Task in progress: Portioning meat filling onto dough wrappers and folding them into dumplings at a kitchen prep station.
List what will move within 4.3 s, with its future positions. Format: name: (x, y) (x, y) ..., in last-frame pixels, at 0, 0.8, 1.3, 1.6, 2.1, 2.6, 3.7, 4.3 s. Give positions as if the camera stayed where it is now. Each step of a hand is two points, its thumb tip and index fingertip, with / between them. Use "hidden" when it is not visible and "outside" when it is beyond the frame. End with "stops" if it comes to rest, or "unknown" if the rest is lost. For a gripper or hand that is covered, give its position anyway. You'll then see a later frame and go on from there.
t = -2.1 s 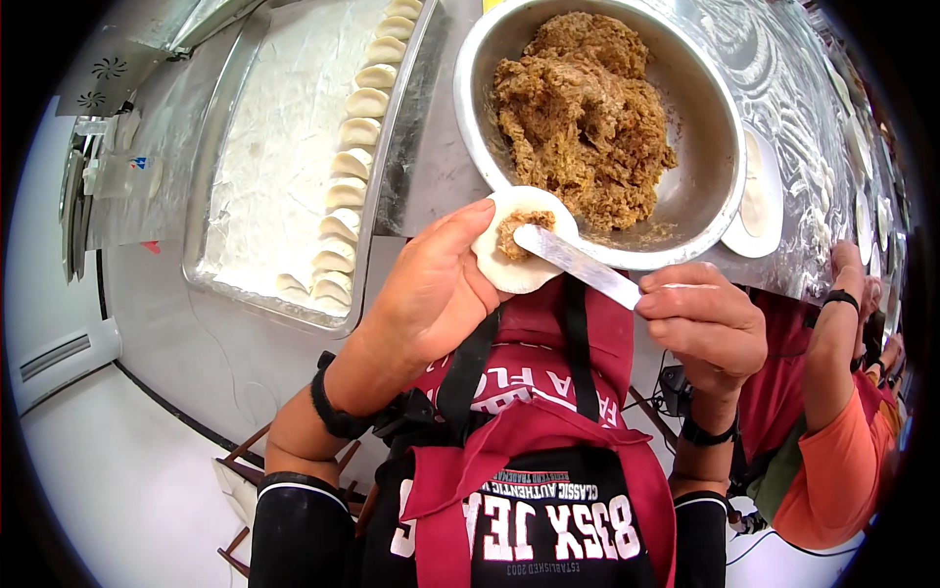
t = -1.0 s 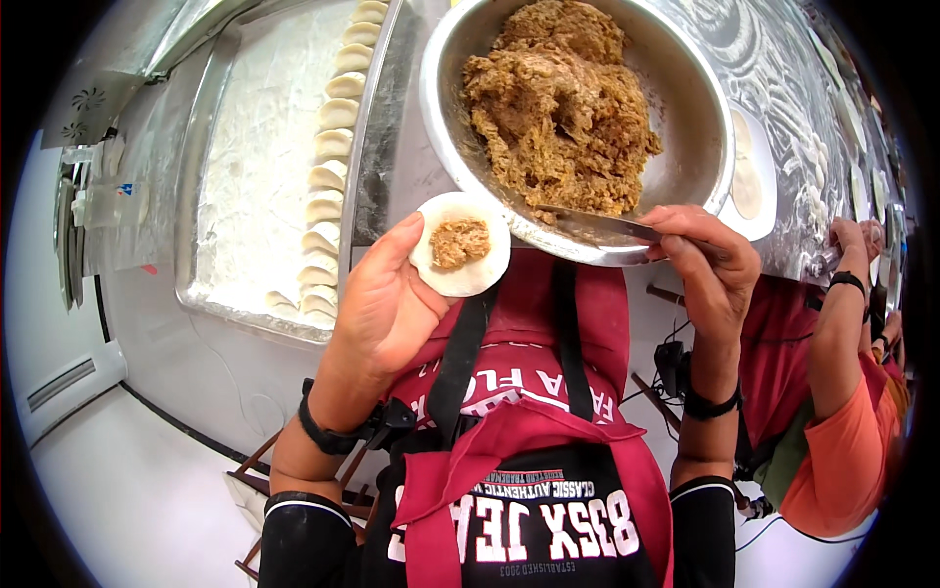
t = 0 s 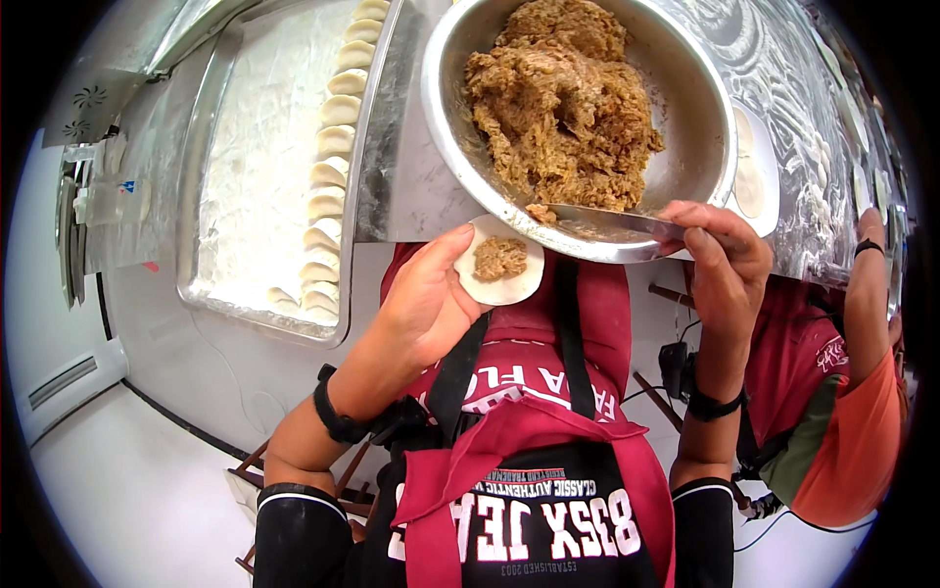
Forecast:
round dough wrapper with meat filling (dumpling): (499, 260) (506, 253) (512, 259) (494, 261) (472, 249) (485, 264) (484, 263) (516, 269)
flat metal filling spatula: (634, 223) (608, 259) (607, 264) (559, 287) (548, 299) (559, 285) (621, 256) (689, 278)
left hand: (466, 219)/(507, 213) (469, 214)/(512, 203) (474, 219)/(516, 208) (458, 225)/(502, 213) (431, 221)/(475, 209) (451, 230)/(489, 221) (454, 227)/(492, 219) (486, 234)/(525, 215)
right hand: (691, 226)/(679, 208) (668, 281)/(662, 264) (673, 289)/(668, 268) (610, 324)/(614, 315) (601, 329)/(603, 315) (628, 281)/(615, 267) (695, 250)/(682, 232) (617, 305)/(629, 272)

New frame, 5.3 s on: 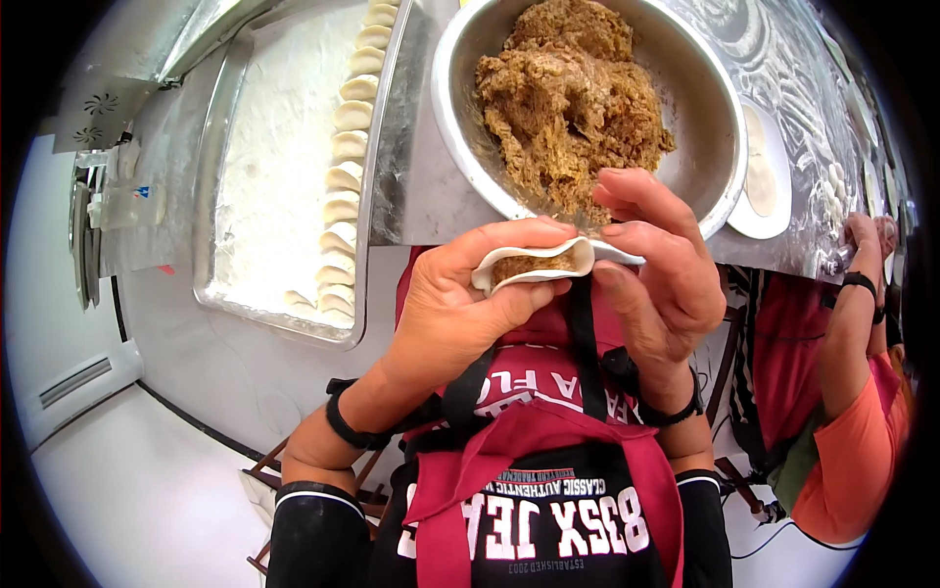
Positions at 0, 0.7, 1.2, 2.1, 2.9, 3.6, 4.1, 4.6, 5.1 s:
left hand: (551, 288)/(561, 228) (548, 267)/(546, 205) (551, 269)/(547, 199) (554, 267)/(555, 199) (553, 273)/(546, 198) (554, 271)/(554, 203) (548, 274)/(563, 216) (553, 263)/(557, 204) (553, 271)/(567, 218)
right hand: (588, 257)/(610, 228) (557, 263)/(578, 228) (555, 260)/(585, 202) (553, 253)/(571, 227) (553, 256)/(568, 230) (553, 261)/(568, 240) stops

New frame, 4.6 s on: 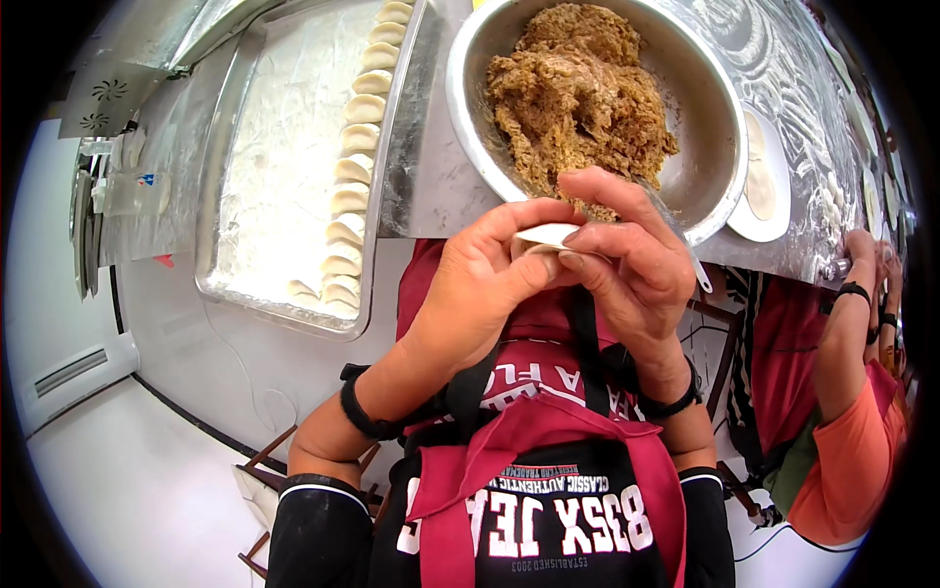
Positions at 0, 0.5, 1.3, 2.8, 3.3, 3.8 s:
round dough wrapper with meat filling (dumpling): (546, 243) (547, 257) (543, 247) (551, 253) (556, 255) (571, 276)
left hand: (561, 254)/(566, 199) (561, 263)/(574, 212) (562, 252)/(567, 195) (554, 259)/(561, 188) (563, 262)/(574, 203) (551, 278)/(561, 197)
right hand: (562, 250)/(574, 232) (564, 254)/(575, 233) (562, 246)/(577, 227) (564, 255)/(576, 227) (564, 258)/(574, 239) (569, 268)/(574, 245)

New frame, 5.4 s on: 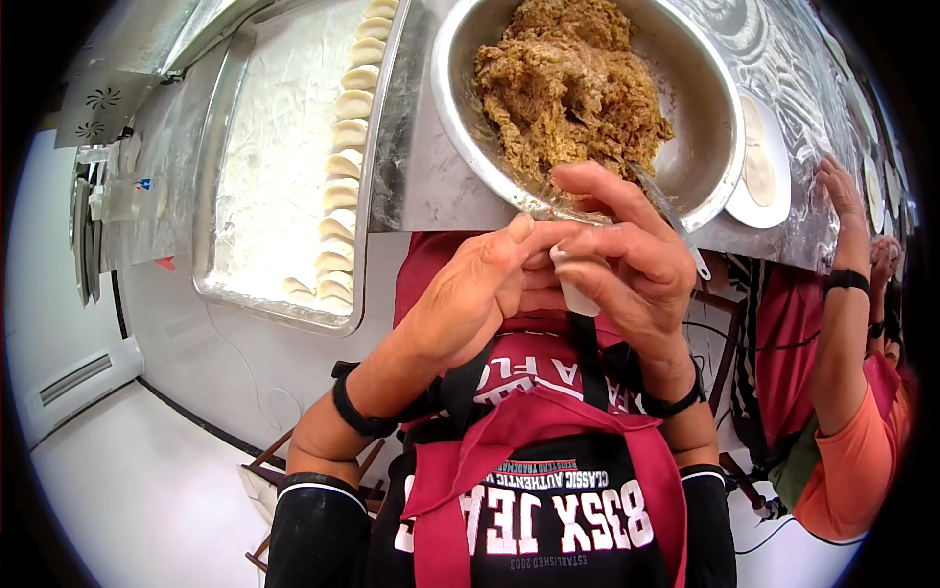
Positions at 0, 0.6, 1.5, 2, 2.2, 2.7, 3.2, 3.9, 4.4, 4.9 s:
round dough wrapper with meat filling (dumpling): (576, 282) (587, 290) (553, 264) (542, 265) (544, 253) (544, 250) (548, 235) (535, 240) (532, 247) (544, 249)
left hand: (516, 205)/(587, 223) (526, 223)/(589, 238) (522, 208)/(581, 207) (519, 194)/(590, 197) (512, 189)/(585, 192) (500, 170)/(574, 170) (488, 171)/(563, 171) (494, 177)/(563, 177) (509, 186)/(557, 178) (503, 179)/(572, 181)
right hand: (562, 260)/(568, 240) (558, 270)/(559, 246) (557, 267)/(555, 239) (546, 271)/(542, 234) (551, 261)/(549, 228) (547, 238)/(543, 210) (538, 224)/(538, 191) (538, 238)/(545, 192) (530, 246)/(547, 187) (534, 253)/(535, 211)

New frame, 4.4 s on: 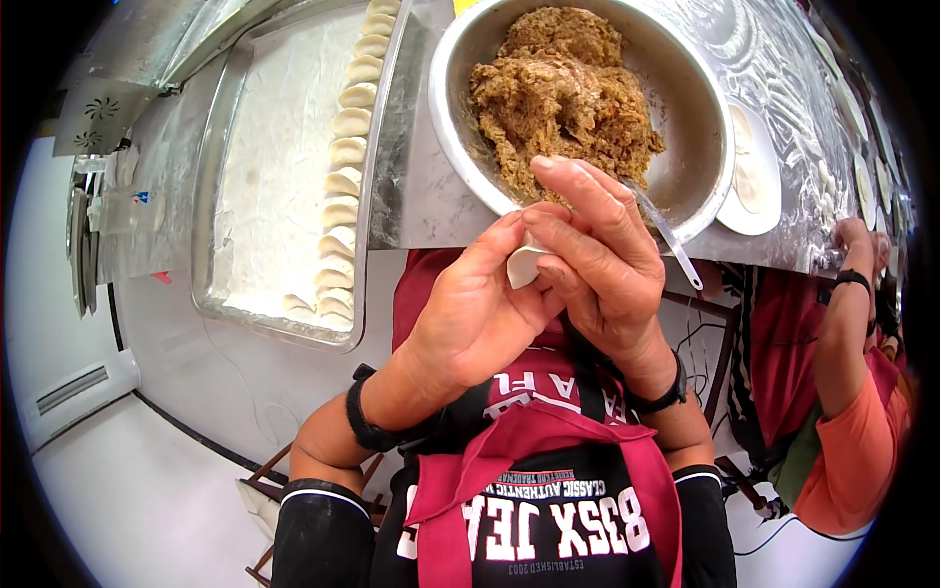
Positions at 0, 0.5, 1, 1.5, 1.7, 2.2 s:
round dough wrapper with meat filling (dumpling): (529, 263) (541, 265) (563, 286) (571, 298) (574, 308) (581, 321)
left hand: (506, 205)/(553, 195) (500, 198)/(567, 199) (526, 214)/(594, 228) (537, 226)/(596, 235) (538, 231)/(602, 244) (542, 233)/(598, 240)
right hand: (528, 263)/(543, 205) (531, 269)/(532, 229) (552, 296)/(544, 262) (558, 300)/(554, 269) (562, 299)/(559, 267) (562, 299)/(553, 277)

